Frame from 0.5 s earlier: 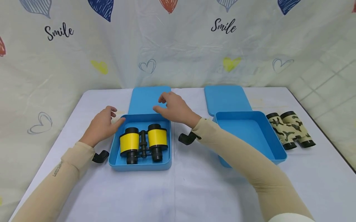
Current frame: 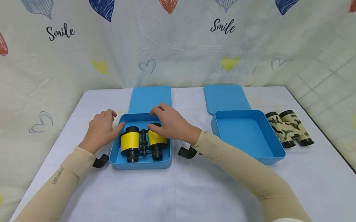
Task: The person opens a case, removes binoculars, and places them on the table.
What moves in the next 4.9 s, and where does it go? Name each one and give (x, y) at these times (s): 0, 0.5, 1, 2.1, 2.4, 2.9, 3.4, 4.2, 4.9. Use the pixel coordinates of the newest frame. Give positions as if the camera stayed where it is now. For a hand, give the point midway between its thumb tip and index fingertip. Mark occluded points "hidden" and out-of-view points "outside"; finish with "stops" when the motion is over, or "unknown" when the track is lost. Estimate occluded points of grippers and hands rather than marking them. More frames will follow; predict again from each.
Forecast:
right hand: (154, 122) (148, 137) (145, 143) (147, 148) stops

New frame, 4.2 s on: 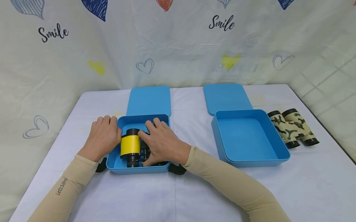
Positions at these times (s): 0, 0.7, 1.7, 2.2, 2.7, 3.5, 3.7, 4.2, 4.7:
yellow and black binoculars: (144, 146) (144, 146) (145, 146) (145, 144) (144, 144) (144, 143) (144, 143) (142, 143) (146, 137)
right hand: (147, 152) (146, 151) (149, 151) (149, 150) (148, 148) (147, 147) (147, 148) (146, 149) (150, 143)

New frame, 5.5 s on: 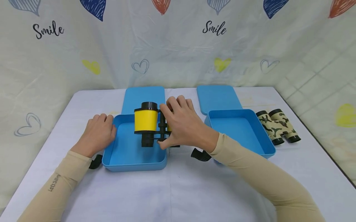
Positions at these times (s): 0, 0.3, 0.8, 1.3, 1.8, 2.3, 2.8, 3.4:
yellow and black binoculars: (162, 124) (172, 121) (181, 120) (185, 122) (186, 124) (189, 126) (186, 129) (186, 132)
right hand: (166, 128) (174, 124) (184, 123) (189, 125) (191, 127) (194, 129) (191, 132) (190, 135)

